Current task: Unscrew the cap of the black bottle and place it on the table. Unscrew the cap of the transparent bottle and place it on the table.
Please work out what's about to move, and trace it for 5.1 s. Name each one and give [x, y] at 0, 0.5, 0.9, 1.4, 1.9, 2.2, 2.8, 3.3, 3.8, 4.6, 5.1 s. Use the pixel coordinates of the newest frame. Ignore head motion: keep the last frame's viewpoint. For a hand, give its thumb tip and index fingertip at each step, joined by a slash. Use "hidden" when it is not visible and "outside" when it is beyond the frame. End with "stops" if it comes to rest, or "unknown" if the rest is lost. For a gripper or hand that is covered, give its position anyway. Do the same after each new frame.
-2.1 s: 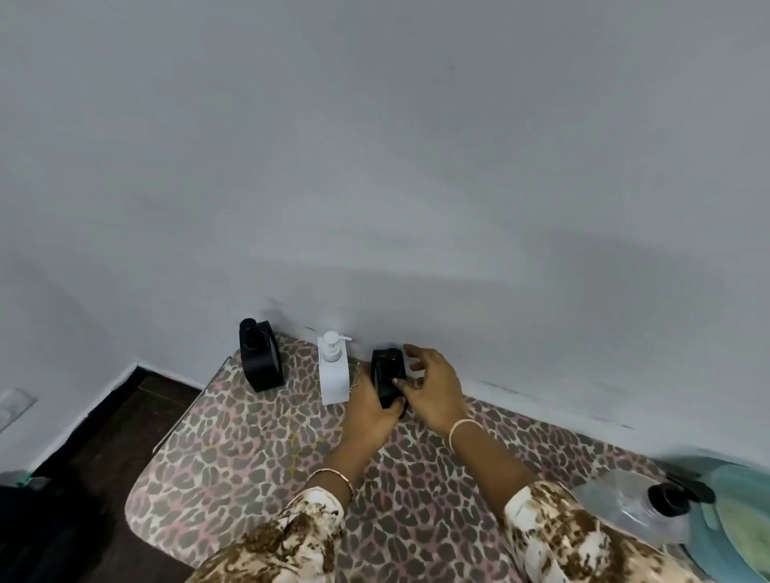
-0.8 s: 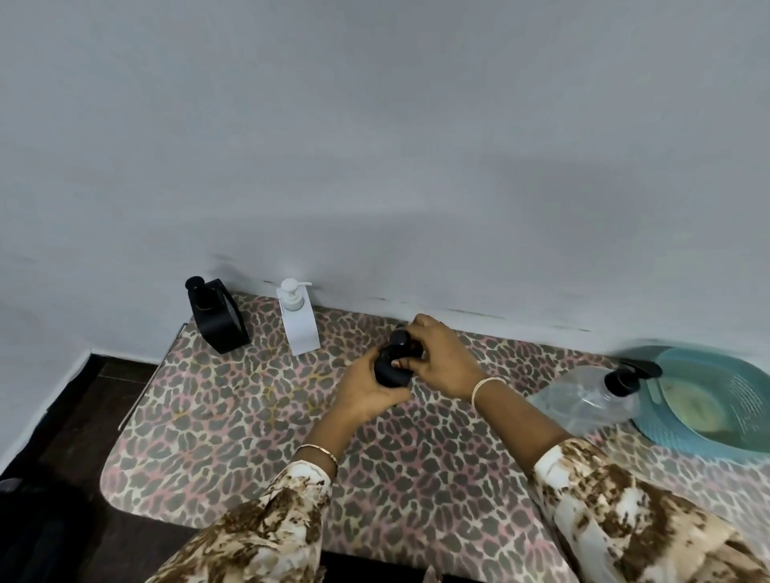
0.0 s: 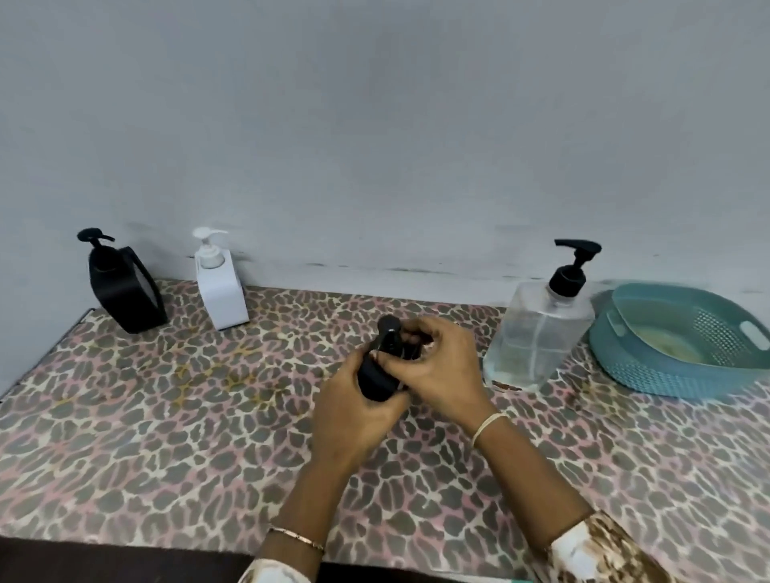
black pump head with short stem: [390, 335] [403, 334] [402, 332] [400, 335] [403, 333] [447, 309] [499, 392] [482, 403] [489, 418] stops
left hand: [408, 391]/[391, 358] [420, 392]/[388, 361] [413, 389]/[375, 365] [408, 393]/[370, 372] [411, 392]/[368, 371] [407, 402]/[365, 366] [404, 408]/[358, 364] [407, 407]/[348, 361] [519, 350]/[488, 283] [582, 331]/[532, 274] [589, 343]/[540, 280]
right hand: [376, 353]/[395, 339] [385, 361]/[413, 330] [380, 361]/[415, 331] [376, 363]/[405, 343] [382, 356]/[399, 345] [423, 326]/[433, 311] [481, 403]/[501, 389] [466, 409]/[493, 387] [554, 304]/[610, 273] [545, 275]/[553, 267] [558, 287]/[569, 275]

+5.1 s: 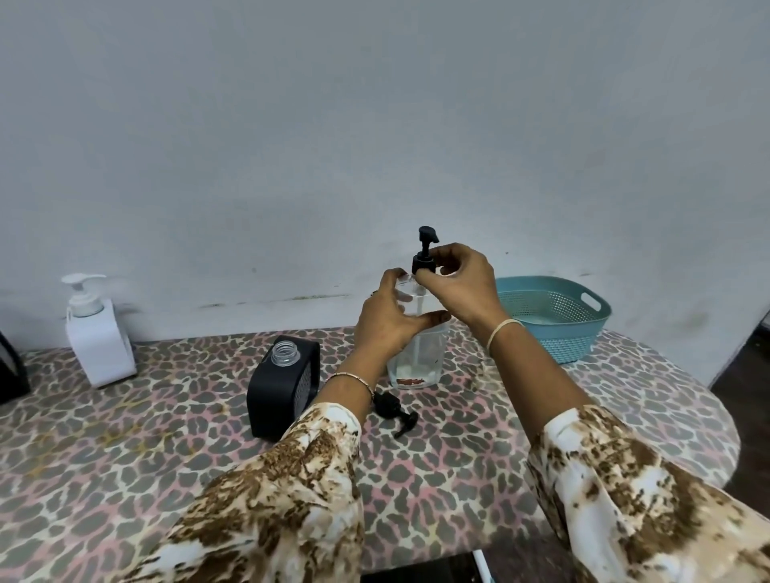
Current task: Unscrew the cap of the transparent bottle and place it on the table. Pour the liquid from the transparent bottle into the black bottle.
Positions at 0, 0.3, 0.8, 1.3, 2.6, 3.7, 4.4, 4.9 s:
black pump head with long white tube: [425, 252] [426, 253] [424, 250] [424, 251] [563, 143] [533, 378] hidden hidden
left hand: [453, 311]/[409, 272] [448, 314]/[410, 273] [444, 316]/[408, 273] [446, 314]/[406, 267] [427, 309]/[407, 268] [407, 329]/[410, 280] [412, 315]/[396, 276] [423, 305]/[389, 280]
right hand: [416, 268]/[424, 258] [407, 268]/[424, 256] [406, 268]/[423, 252] [405, 263]/[428, 255] [532, 143]/[552, 135] [509, 375]/[532, 367] [444, 355]/[474, 318] [407, 335]/[423, 302]

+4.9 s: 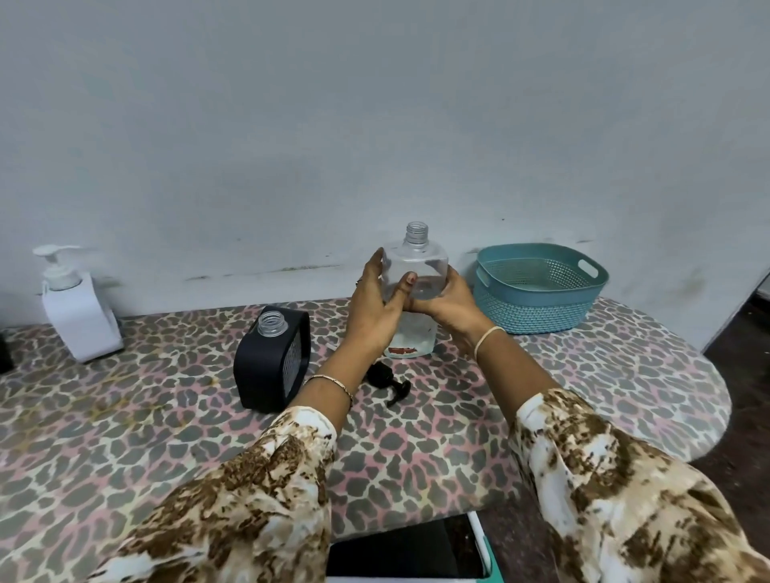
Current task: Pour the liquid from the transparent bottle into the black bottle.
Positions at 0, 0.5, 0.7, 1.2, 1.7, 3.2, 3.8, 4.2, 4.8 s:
large transparent bottle: [413, 295] [413, 295] [412, 292] [392, 294] [370, 312] stops
left hand: [415, 272]/[380, 247] [409, 271]/[376, 244] [411, 275]/[365, 227] [318, 361]/[232, 305] [298, 380]/[254, 338] [295, 380]/[261, 343] [294, 381]/[258, 342] [293, 381]/[262, 344] [292, 388]/[265, 347]
right hand: [399, 304]/[416, 270] [393, 299]/[411, 276] [388, 293]/[412, 274] [355, 289]/[394, 259] [350, 317]/[359, 261] [378, 330]/[336, 276] [376, 327]/[336, 275] stops

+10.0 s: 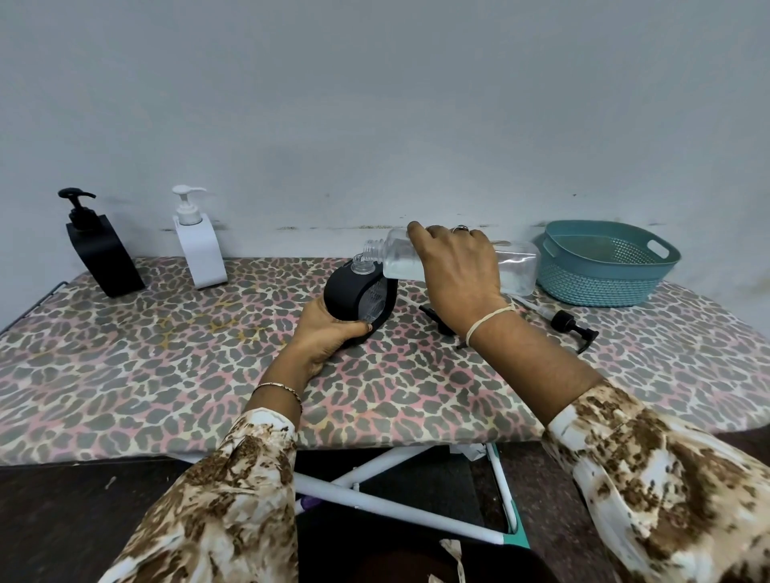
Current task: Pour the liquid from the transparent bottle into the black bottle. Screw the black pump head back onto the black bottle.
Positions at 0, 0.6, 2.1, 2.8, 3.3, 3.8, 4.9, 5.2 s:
black pump head with short stem: [443, 325] [443, 325] [443, 325] [443, 325] [452, 327] [472, 315] [379, 229] [371, 246]
large transparent bottle: [456, 261] [455, 261] [477, 255] [505, 265] stops
left hand: [373, 331]/[359, 296] [371, 331]/[359, 297] [371, 330]/[355, 299] [375, 328]/[357, 296] [375, 331]/[348, 296] [369, 326]/[336, 300] stops
right hand: [450, 259]/[421, 222] [450, 262]/[420, 224] [447, 249]/[482, 219] [474, 258]/[521, 239] [443, 339]/[493, 325] [462, 318]/[485, 304] [392, 213]/[383, 192] [374, 236]/[366, 219]

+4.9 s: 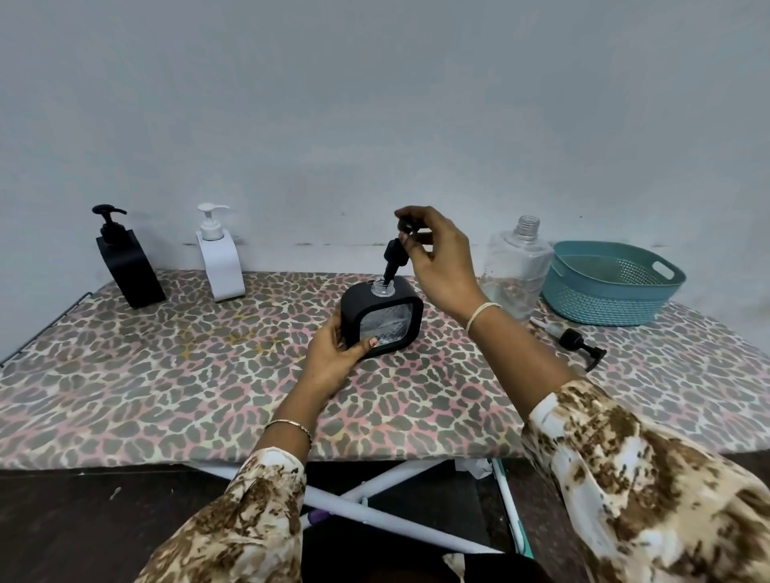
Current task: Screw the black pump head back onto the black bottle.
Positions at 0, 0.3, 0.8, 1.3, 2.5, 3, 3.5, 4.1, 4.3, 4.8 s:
black pump head with short stem: [398, 249] [390, 265] [385, 269] stops
right hand: [410, 234]/[401, 213] [391, 255]/[384, 238] [367, 272]/[382, 270] [396, 276]/[389, 266] [379, 276]/[382, 262] [376, 275]/[386, 267] [374, 276]/[396, 274] [371, 279]/[385, 268] stops

